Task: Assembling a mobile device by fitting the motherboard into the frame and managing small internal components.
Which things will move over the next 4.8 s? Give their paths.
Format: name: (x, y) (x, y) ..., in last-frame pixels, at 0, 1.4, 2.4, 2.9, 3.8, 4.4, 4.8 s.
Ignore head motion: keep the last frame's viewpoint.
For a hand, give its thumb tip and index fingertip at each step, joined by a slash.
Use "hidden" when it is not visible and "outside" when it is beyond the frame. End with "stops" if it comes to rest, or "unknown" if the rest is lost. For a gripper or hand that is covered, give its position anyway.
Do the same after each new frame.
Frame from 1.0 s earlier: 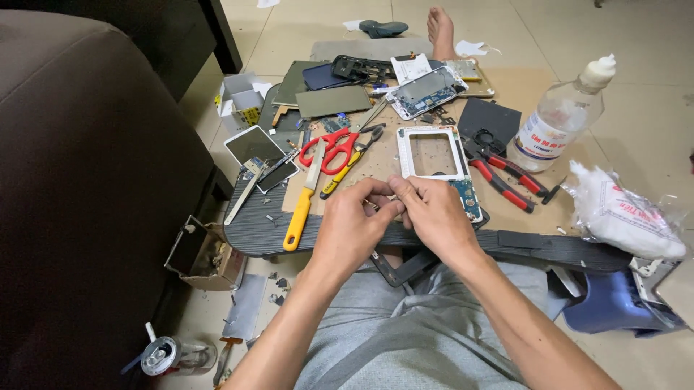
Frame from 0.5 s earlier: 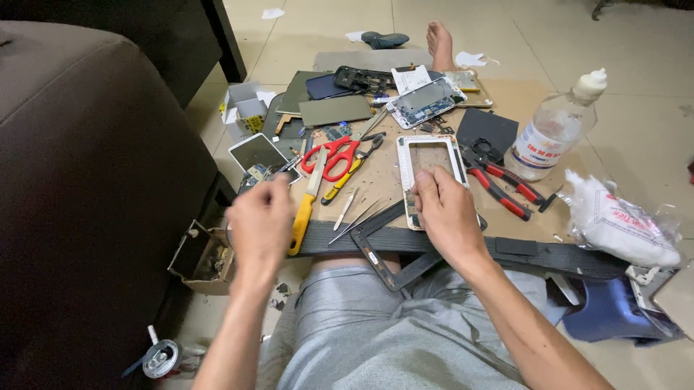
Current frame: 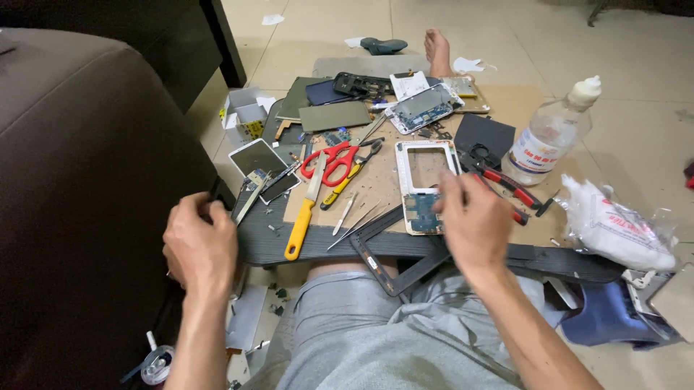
plastic bag of cotton wool: (618, 226) (566, 206) (566, 201) (557, 205) (570, 207) stops
left hand: (216, 209)/(207, 201) (515, 196)/(508, 194) (525, 219)/(510, 235) (502, 197)/(503, 189) (524, 221)/(521, 225) (527, 226)/(522, 240) (526, 230)/(518, 246)
right hand: (450, 176)/(442, 189) (508, 220)/(528, 196) (500, 227)/(496, 203) (501, 230)/(566, 189) (522, 231)/(525, 197) (521, 231)/(525, 191) (514, 233)/(522, 195)

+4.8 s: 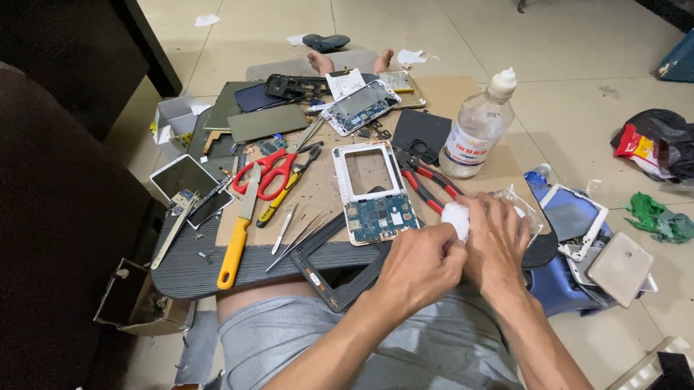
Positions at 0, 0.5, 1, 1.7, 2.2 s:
small tuft of white cotton: hidden (419, 207) (403, 236) (398, 217) (401, 212)
left hand: (455, 246)/(451, 262) (406, 218)/(398, 229) (397, 221)/(399, 235) (339, 212)/(341, 216) (312, 234)/(309, 225)
right hand: (456, 239)/(461, 199) (446, 232)/(484, 194) (426, 229)/(483, 175) (397, 222)/(388, 209) (400, 215)/(404, 203)

